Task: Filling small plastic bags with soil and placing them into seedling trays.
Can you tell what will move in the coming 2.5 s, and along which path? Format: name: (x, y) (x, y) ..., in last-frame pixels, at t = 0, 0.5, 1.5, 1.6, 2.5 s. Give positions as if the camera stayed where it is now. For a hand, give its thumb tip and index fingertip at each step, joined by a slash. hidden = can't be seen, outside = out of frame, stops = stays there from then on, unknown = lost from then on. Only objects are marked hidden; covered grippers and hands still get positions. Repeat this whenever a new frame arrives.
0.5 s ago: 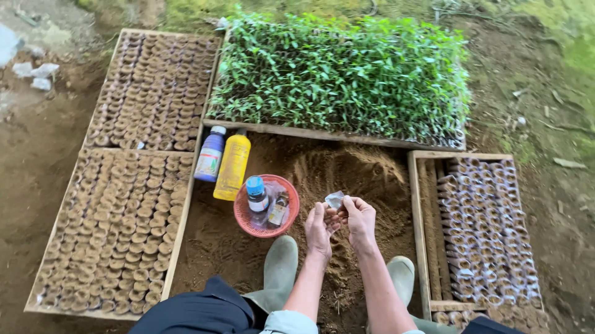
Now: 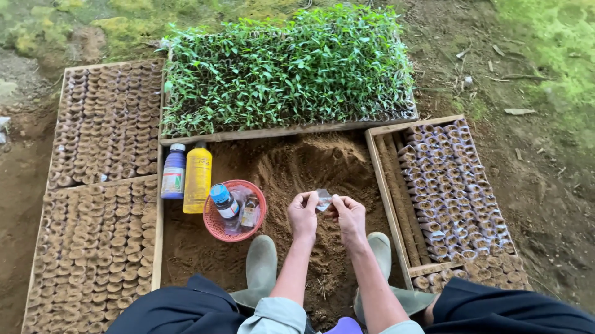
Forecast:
small clear plastic bag: (323, 199) (325, 205) (316, 203) (316, 201) (313, 208)
left hand: (316, 194)/(316, 193) (321, 198)/(322, 199) (307, 195)/(314, 201) (306, 195)/(313, 201) (302, 198)/(306, 204)
right hand: (335, 196)/(331, 203) (330, 199)/(329, 202) (325, 202)/(324, 209) (319, 206)/(318, 209) (321, 205)/(320, 204)

